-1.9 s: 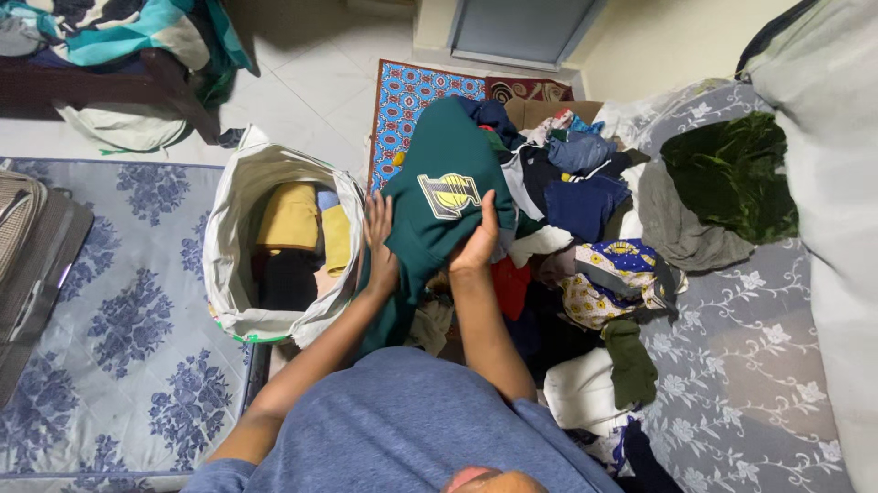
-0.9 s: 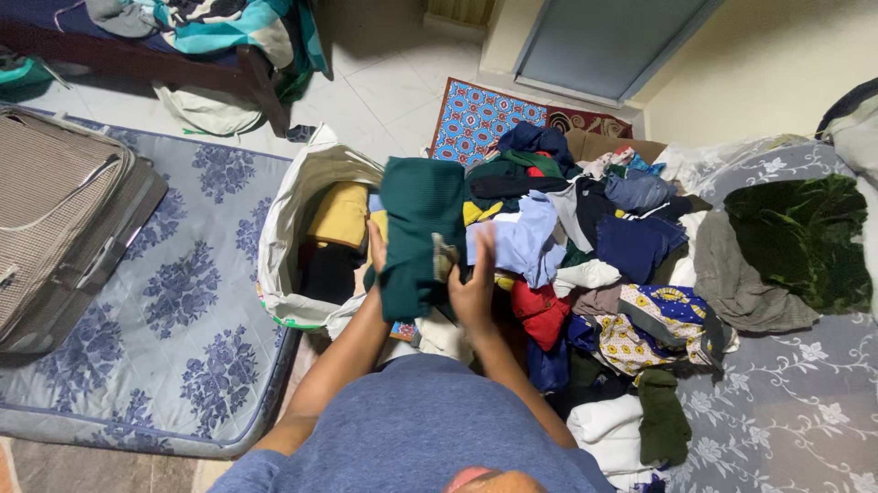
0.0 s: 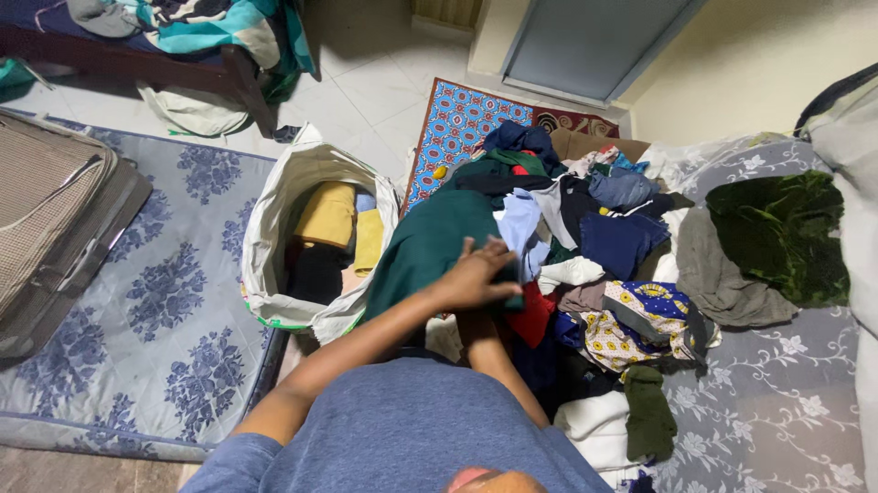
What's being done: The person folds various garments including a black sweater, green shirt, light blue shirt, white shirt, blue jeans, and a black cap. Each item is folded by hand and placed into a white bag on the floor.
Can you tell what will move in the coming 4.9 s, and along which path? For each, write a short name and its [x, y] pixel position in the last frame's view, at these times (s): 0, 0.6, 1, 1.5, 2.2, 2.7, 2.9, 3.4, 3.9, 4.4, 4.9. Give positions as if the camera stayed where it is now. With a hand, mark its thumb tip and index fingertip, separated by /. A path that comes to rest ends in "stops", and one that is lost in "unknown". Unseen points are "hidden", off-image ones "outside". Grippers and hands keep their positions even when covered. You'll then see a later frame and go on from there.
dark green sweater with logo: [436, 246] [469, 244] [457, 237] [387, 237] [439, 256] [458, 261] [454, 250] [403, 248] [402, 250] [438, 248] [487, 235]
left hand: [511, 284]/[507, 244] [403, 193]/[404, 197] [426, 248]/[411, 224] [399, 246]/[388, 220] [474, 256]/[452, 220] [428, 254]/[426, 229] [415, 256]/[413, 236] [413, 249]/[408, 226] [417, 251]/[403, 220] [445, 239]/[430, 216] [474, 238]/[446, 222]
right hand: [468, 251]/[457, 233] [478, 246]/[462, 231] [459, 254]/[440, 242] [452, 235]/[435, 227] [440, 249]/[423, 240] [448, 256]/[430, 245] [439, 253]/[420, 242] [455, 241]/[438, 235] [429, 248]/[448, 218] [465, 250]/[450, 237] [495, 252]/[475, 239]

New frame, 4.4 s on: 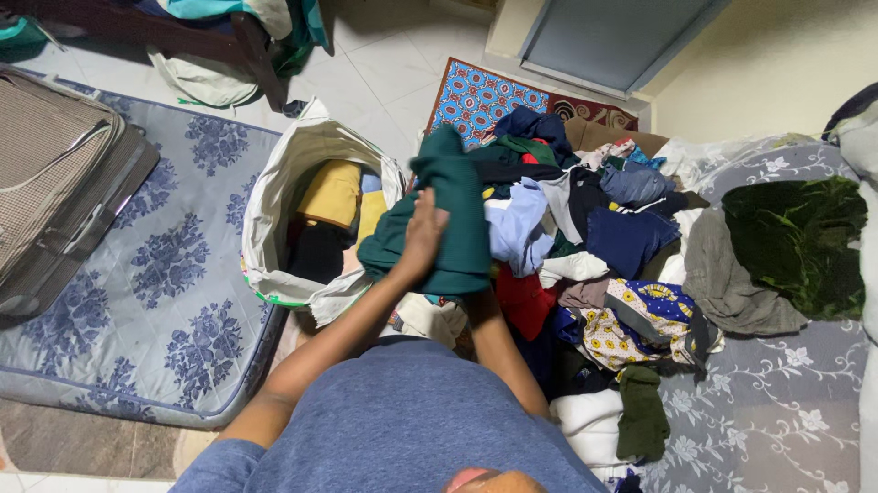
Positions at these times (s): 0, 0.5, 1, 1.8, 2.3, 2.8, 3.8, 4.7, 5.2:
dark green sweater with logo: [439, 226] [495, 212] [451, 215] [312, 212] [346, 215] [353, 243] stops
light blue shorts: [519, 226] [519, 226] [519, 226] [519, 226] [519, 226] [519, 226] [423, 167] [413, 205] [408, 188]
left hand: [445, 216]/[430, 192] [473, 216]/[446, 199] [426, 216]/[419, 207] [314, 209]/[306, 205] [339, 217]/[313, 206] [293, 219]/[302, 221] [449, 186]/[459, 171] [428, 181]/[437, 176] [404, 169]/[404, 156]
right hand: [465, 228]/[451, 215] [495, 231]/[476, 218] [506, 212]/[491, 197] [412, 245]/[420, 244] [439, 268]/[439, 270] [471, 245]/[474, 245] [462, 226]/[455, 221] [455, 181]/[459, 166] [475, 176]/[486, 166]

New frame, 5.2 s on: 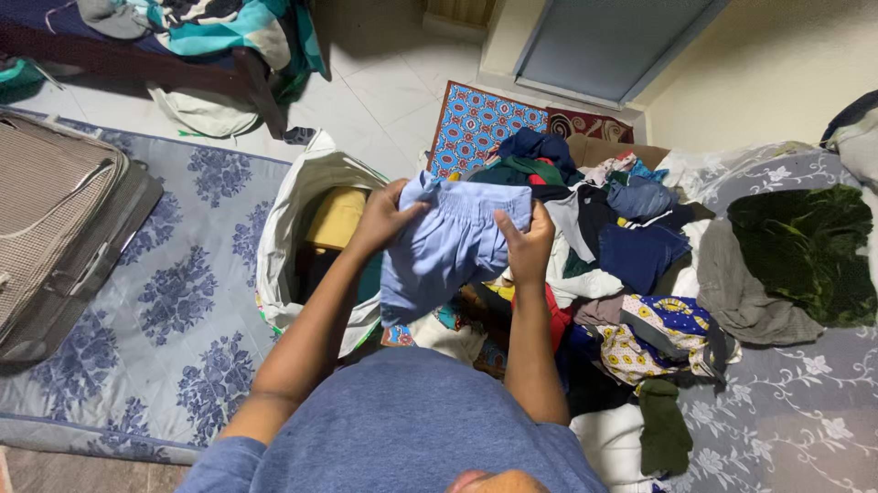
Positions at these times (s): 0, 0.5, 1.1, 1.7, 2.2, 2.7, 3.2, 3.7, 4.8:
light blue shorts: [450, 244] [468, 211] [444, 214] [454, 221] [477, 238] [484, 218] [469, 194] [435, 207] [452, 203]
left hand: [424, 207]/[422, 194] [410, 164]/[414, 171] [390, 164]/[393, 180] [404, 190]/[391, 157] [446, 205]/[447, 193] [450, 183]/[450, 179] [452, 183]/[450, 176] [412, 192]/[403, 168] [431, 216]/[436, 187]
right hand: [498, 212]/[508, 201] [527, 181]/[536, 186] [496, 180]/[504, 184] [490, 196]/[488, 184] [540, 201]/[531, 210] [548, 199]/[533, 198] [509, 190]/[495, 193] [474, 204]/[463, 203] [453, 196]/[455, 184]

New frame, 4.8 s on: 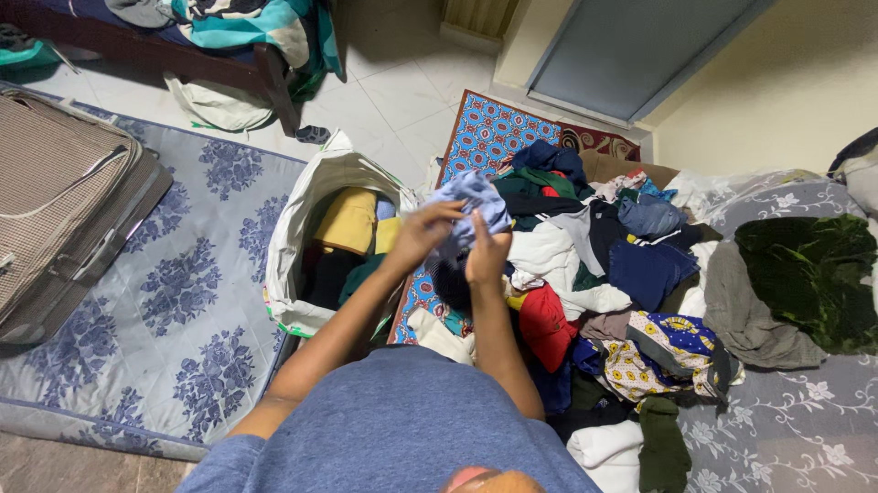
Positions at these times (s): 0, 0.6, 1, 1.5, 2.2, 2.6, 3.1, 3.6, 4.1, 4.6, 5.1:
light blue shorts: [466, 212] [436, 241] [481, 213] [449, 220] [433, 217] [456, 211] [448, 213] [423, 212] [450, 214] [490, 220] [450, 229]
left hand: [454, 225]/[459, 197] [452, 212]/[437, 189] [460, 276]/[442, 206] [435, 241]/[438, 228] [453, 229]/[440, 191] [444, 259]/[427, 200] [433, 241]/[425, 221] [403, 225]/[414, 210] [464, 237]/[451, 208] [526, 272]/[535, 228] [461, 239]/[459, 233]
right hand: [476, 207]/[478, 195] [452, 243]/[447, 249] [497, 219]/[478, 205] [454, 236]/[456, 223] [428, 247]/[430, 233] [504, 220]/[486, 204] [487, 234]/[472, 219] [451, 245]/[462, 230] [473, 248]/[479, 205] [550, 239]/[522, 225] [500, 230]/[499, 217]

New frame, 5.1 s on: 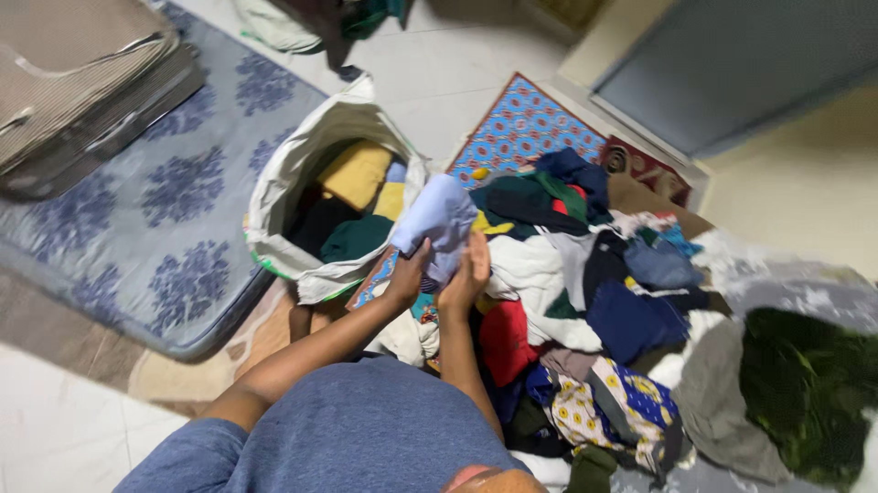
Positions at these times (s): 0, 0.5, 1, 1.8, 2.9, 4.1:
light blue shorts: [436, 223] [380, 249] [366, 224] [381, 198] stops
white pants: [532, 281] [532, 281] [532, 281] [532, 281] [516, 270] [507, 235]
left hand: [429, 244]/[432, 235] [356, 243]/[357, 235] [251, 224]/[259, 223] [242, 225]/[251, 226] [339, 237]/[345, 232] [457, 221]/[458, 228]
right hand: [469, 250]/[478, 233] [383, 248]/[390, 236] [351, 191]/[358, 188] [365, 182]/[369, 180] [526, 298]/[537, 287] [568, 261]/[583, 239]

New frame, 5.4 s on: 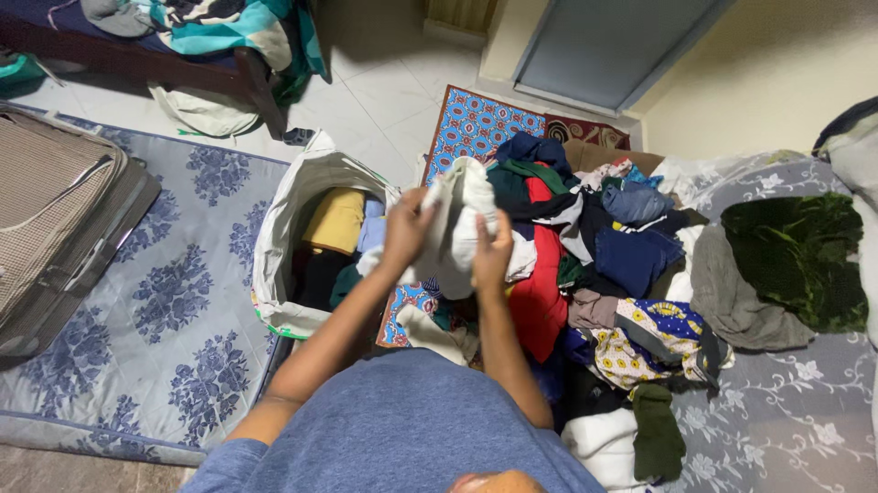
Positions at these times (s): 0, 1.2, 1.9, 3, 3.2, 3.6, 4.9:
white pants: [457, 226] [403, 214] [417, 200] [419, 247] [419, 232] [398, 234] [410, 240]
left hand: [439, 206]/[438, 194] [410, 187]/[407, 175] [400, 185]/[401, 169] [394, 220]/[411, 210] [391, 225]/[400, 209] [363, 203]/[391, 191] [402, 237]/[418, 231]
right hand: [478, 216]/[480, 209] [485, 244]/[490, 217] [507, 208]/[489, 201] [460, 202]/[454, 196] [477, 202]/[481, 197] [445, 200]/[445, 178] [438, 219]/[431, 200]

